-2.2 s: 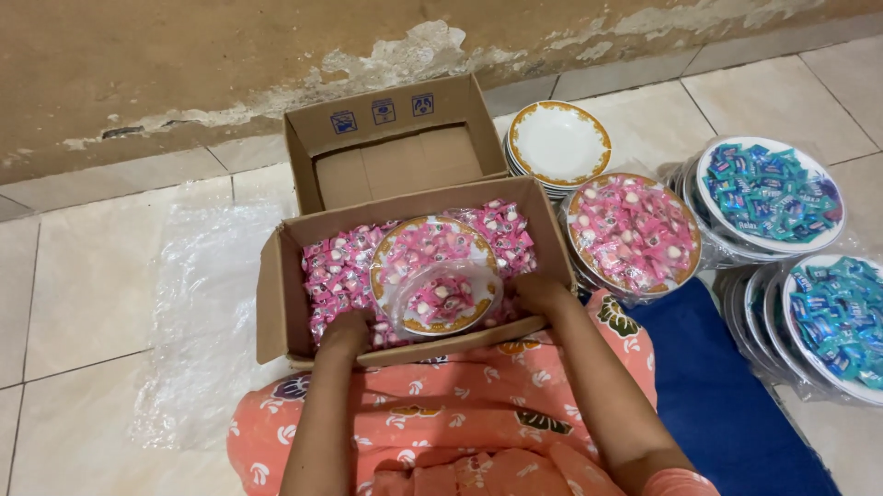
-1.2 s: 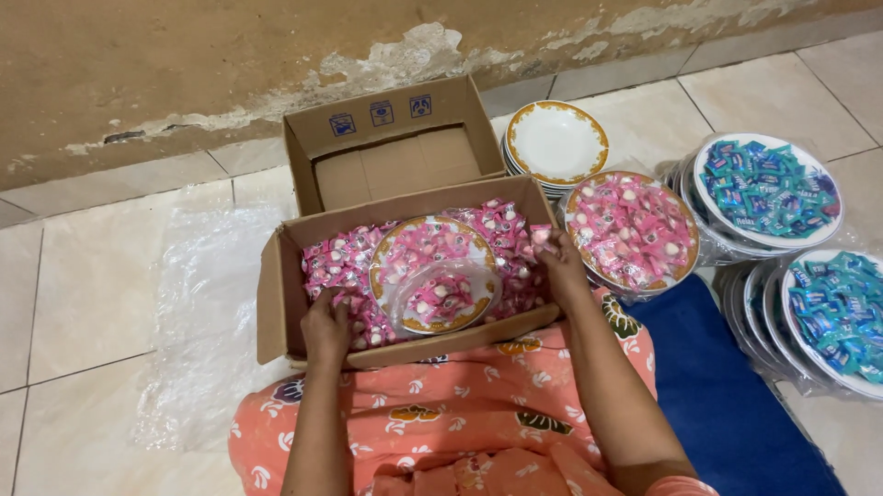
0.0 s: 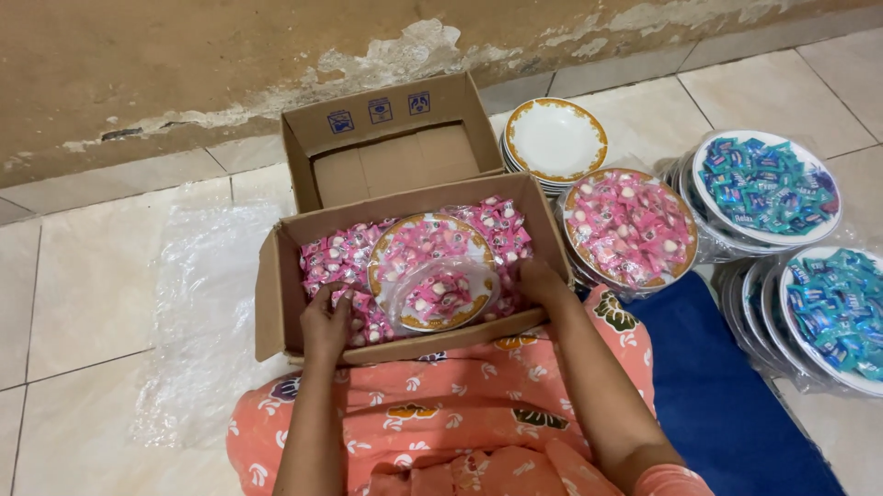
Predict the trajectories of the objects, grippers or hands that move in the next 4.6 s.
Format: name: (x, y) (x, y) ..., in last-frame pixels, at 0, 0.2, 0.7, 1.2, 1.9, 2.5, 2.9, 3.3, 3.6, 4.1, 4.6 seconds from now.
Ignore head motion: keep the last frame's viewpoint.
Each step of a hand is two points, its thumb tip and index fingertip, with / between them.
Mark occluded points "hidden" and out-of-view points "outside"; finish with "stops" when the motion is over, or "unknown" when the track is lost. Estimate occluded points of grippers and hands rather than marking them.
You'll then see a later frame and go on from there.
handful of pink wrapped candies: (342, 296) (343, 297) (351, 301) (436, 296) hidden hidden hidden hidden hidden hidden hidden
handful of pink wrapped candies: (516, 271) (514, 272) (511, 274) (465, 295) hidden hidden hidden hidden hidden hidden hidden
left hand: (353, 295)/(352, 289) (353, 296)/(352, 291) (366, 303)/(358, 294) (440, 318)/(442, 295) (442, 306)/(428, 278) (443, 317)/(435, 298) (443, 315)/(435, 317) (351, 327)/(346, 306) (347, 328)/(359, 323) (331, 306)/(332, 299) (350, 294)/(344, 275)
right hand: (503, 283)/(510, 279) (509, 314)/(504, 298) (512, 288)/(509, 278) (473, 306)/(461, 288) (436, 294)/(433, 279) (445, 301)/(444, 292) (453, 311)/(449, 299) (507, 259)/(504, 259) (509, 307)/(504, 292) (518, 262)/(511, 242) (510, 246)/(522, 216)

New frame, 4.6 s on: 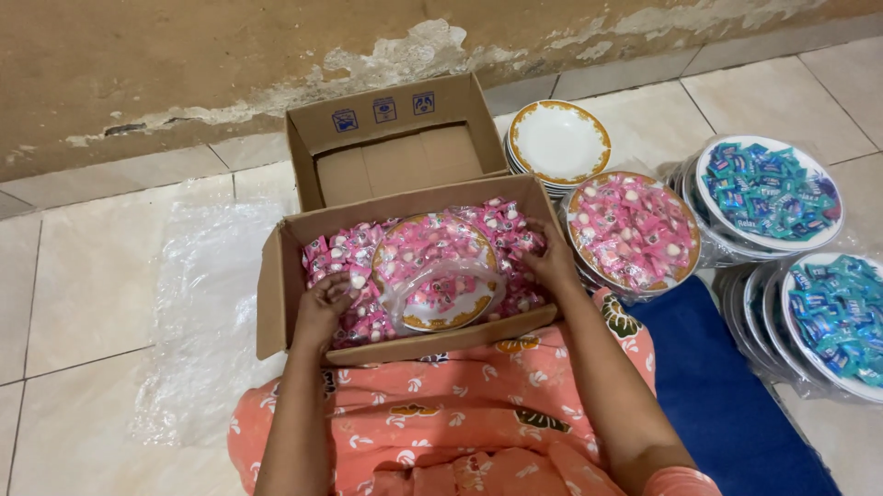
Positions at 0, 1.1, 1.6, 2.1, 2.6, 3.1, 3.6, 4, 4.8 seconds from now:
handful of pink wrapped candies: (348, 285) hidden hidden (357, 305) (363, 299) (372, 300) hidden hidden (353, 300)
handful of pink wrapped candies: (531, 241) (489, 264) (507, 266) (522, 268) (511, 265) (511, 268) hidden hidden (535, 254)
left hand: (353, 293)/(347, 274) (364, 313)/(354, 300) (374, 339)/(376, 334) (352, 314)/(355, 304) (370, 308)/(364, 290) (380, 310)/(375, 290) (373, 300)/(365, 285) (393, 342)/(387, 333) (348, 298)/(350, 288)
right hand: (514, 247)/(526, 218) (482, 278)/(481, 260) (507, 316)/(509, 303) (523, 266)/(513, 257) (515, 258)/(510, 247) (507, 264)/(501, 254) (506, 291)/(500, 273) (502, 319)/(501, 308) (528, 247)/(529, 238)

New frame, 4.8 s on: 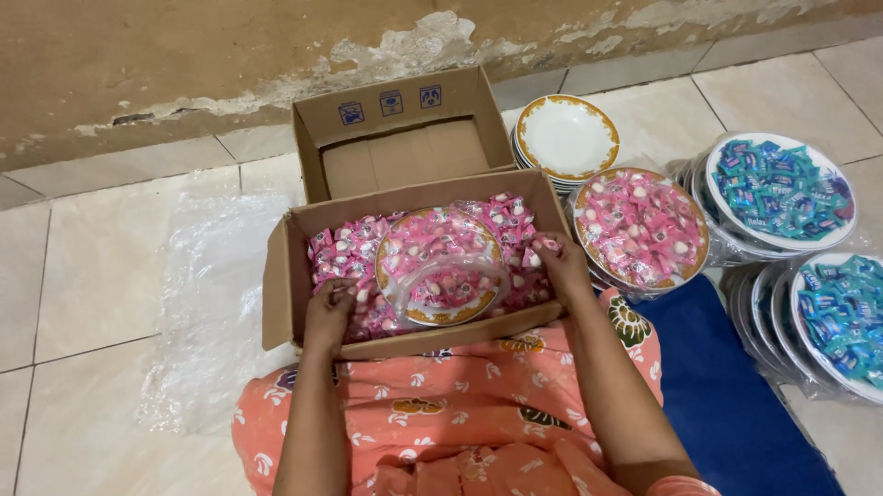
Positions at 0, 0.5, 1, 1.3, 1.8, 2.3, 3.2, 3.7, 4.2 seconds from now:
handful of pink wrapped candies: (357, 293) (374, 291) (431, 295) hidden hidden hidden hidden hidden hidden
handful of pink wrapped candies: (541, 251) (477, 281) hidden hidden hidden hidden hidden hidden hidden
left hand: (353, 291)/(354, 281) (367, 292)/(370, 282) (431, 313)/(436, 288) (375, 318)/(367, 302) (369, 322)/(378, 315) (362, 309)/(364, 288) (467, 319)/(445, 309) (446, 310)/(439, 302) (456, 309)/(441, 288)
right hand: (533, 243)/(535, 234) (469, 300)/(471, 263) (500, 270)/(494, 260) (508, 291)/(505, 264) (515, 289)/(513, 280) (526, 264)/(523, 251) (464, 313)/(447, 293) (466, 306)/(450, 292) (459, 303)/(441, 289)

